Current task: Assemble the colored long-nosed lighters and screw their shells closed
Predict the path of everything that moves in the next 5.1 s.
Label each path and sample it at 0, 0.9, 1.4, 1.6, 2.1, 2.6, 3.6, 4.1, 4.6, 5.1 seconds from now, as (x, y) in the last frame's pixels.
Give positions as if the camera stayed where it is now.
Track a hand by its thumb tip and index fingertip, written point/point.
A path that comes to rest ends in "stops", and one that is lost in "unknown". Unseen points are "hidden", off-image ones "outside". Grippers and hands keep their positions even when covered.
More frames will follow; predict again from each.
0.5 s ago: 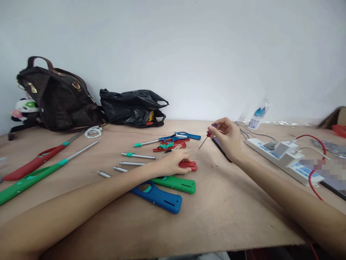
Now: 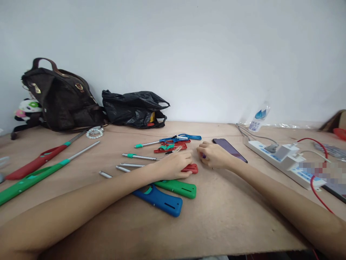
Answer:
small red-handled screwdriver: (203, 155) (210, 146) stops
red lighter bottom shell half: (165, 150) (180, 148) (181, 153) (181, 156) (181, 158) (183, 158) (183, 160) stops
metal lighter nozzle with wired igniter: (143, 157) (143, 157) (143, 157) (145, 158) (149, 160) (152, 161) (152, 161) (152, 159) (149, 146) (155, 142)
assembled red long-nosed lighter: (188, 168) (175, 167) stops
left hand: (190, 171)/(188, 170) (174, 155)/(172, 153) (171, 148)/(168, 152) (167, 148)/(165, 152) (166, 148)/(164, 152) (168, 147)/(167, 149) (159, 153)/(159, 155) (149, 158)/(148, 162) (145, 147)/(145, 150) (152, 143)/(154, 146)
right hand: (204, 158)/(202, 159) (187, 163)/(181, 152) (197, 156)/(194, 159) (198, 158)/(196, 162) (194, 161)/(196, 164) (185, 141)/(184, 143) (201, 159)/(202, 164) (176, 146)/(169, 147) (163, 147)/(164, 148) (182, 145)/(179, 147)

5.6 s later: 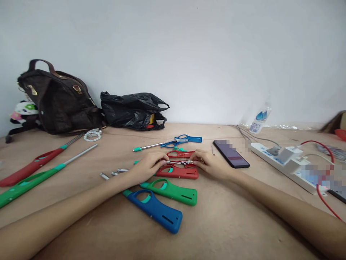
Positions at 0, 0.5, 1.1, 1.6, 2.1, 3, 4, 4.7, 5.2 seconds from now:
left hand: (167, 161)/(168, 165) (167, 160)/(169, 162) (166, 160)/(173, 159) (166, 162)/(171, 163) (167, 161)/(170, 160) (169, 164)/(169, 168) (167, 162)/(169, 167) (169, 166)/(184, 164) (170, 166)/(181, 165)
right hand: (194, 162)/(191, 163) (196, 160)/(194, 160) (196, 154)/(193, 154) (195, 157)/(191, 157) (194, 164)/(193, 165) (194, 164)/(193, 167) (193, 167)/(183, 166) (195, 165)/(181, 163) (194, 164)/(179, 163)

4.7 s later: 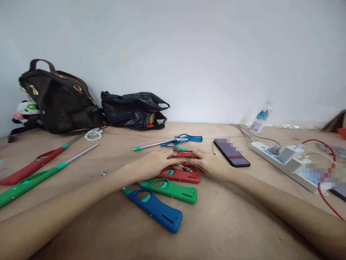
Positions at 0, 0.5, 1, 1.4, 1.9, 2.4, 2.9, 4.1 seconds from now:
metal lighter nozzle with wired igniter: (174, 164) (170, 163) (169, 163) (169, 163) (169, 163) (157, 164) (157, 164) hidden
teal lighter trigger: (176, 148) (176, 148) (176, 148) (176, 148) (176, 148) (176, 148) (176, 146) (180, 164)
left hand: (169, 165)/(184, 163) (171, 165)/(181, 164) (169, 164)/(180, 163) (170, 165)/(176, 165) (168, 163)/(175, 167) (162, 150)/(166, 148) (175, 146)/(178, 146) (177, 166)/(184, 166)
right hand: (195, 164)/(181, 162) (194, 163)/(179, 162) (189, 173)/(184, 169) (189, 174)/(191, 175) (190, 165)/(190, 168) stops

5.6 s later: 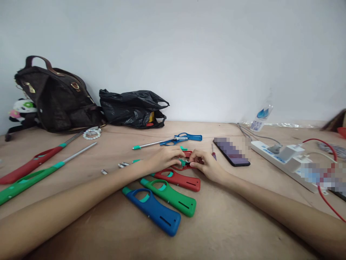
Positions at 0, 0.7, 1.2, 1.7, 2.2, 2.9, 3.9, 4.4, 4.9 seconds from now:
metal lighter nozzle with wired igniter: (137, 162) (137, 162) (137, 161) (137, 162) (137, 162) hidden hidden (137, 163) (147, 163)
left hand: (182, 161)/(184, 161) (181, 161)/(183, 163) (181, 160)/(183, 163) (181, 160)/(183, 163) (181, 162)/(183, 164) (176, 159)/(184, 164) (174, 162)/(180, 166) unknown

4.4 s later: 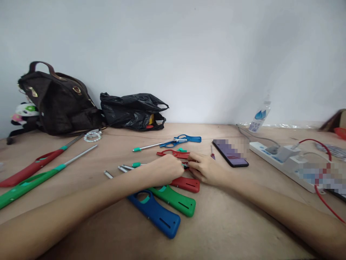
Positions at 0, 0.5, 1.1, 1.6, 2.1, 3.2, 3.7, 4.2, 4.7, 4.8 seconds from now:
red lighter top shell half: (177, 154) (177, 154) (177, 154) (184, 150) (187, 152) (207, 175) (207, 175) (185, 153) (185, 161) (185, 162)
metal lighter nozzle with wired igniter: (138, 165) (147, 165) (158, 165) (158, 165) (158, 165) (158, 165) (158, 165) (158, 165) hidden hidden
right hand: (190, 168)/(188, 173) (191, 165)/(190, 170) (196, 156)/(193, 156) (193, 153)/(188, 149) (197, 154)/(192, 150) (194, 170)/(189, 168) (209, 176)/(212, 174) (195, 156)/(191, 158) (191, 165)/(187, 160) (190, 166)/(187, 161)

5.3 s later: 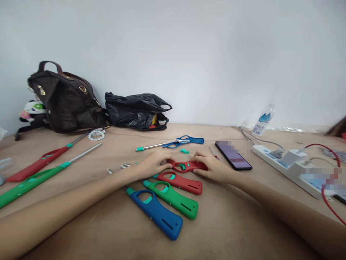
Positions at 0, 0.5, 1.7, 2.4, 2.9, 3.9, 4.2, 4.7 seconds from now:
red lighter top shell half: (190, 165) (189, 165) (189, 166) (189, 165) (189, 165) (189, 165) (189, 163) (195, 150)
left hand: (173, 165)/(177, 164) (172, 165)/(176, 165) (173, 166)/(176, 166) (173, 164)/(175, 164) (173, 164)/(175, 164) (173, 163)/(175, 163) (173, 160)/(175, 158) (174, 164)/(177, 163)
right hand: (194, 170)/(189, 165) (192, 171)/(187, 163) (193, 170)/(188, 164) (193, 168)/(188, 164) (192, 171)/(188, 164) (192, 169)/(187, 164) (194, 165)/(189, 160) (199, 152)/(200, 159)

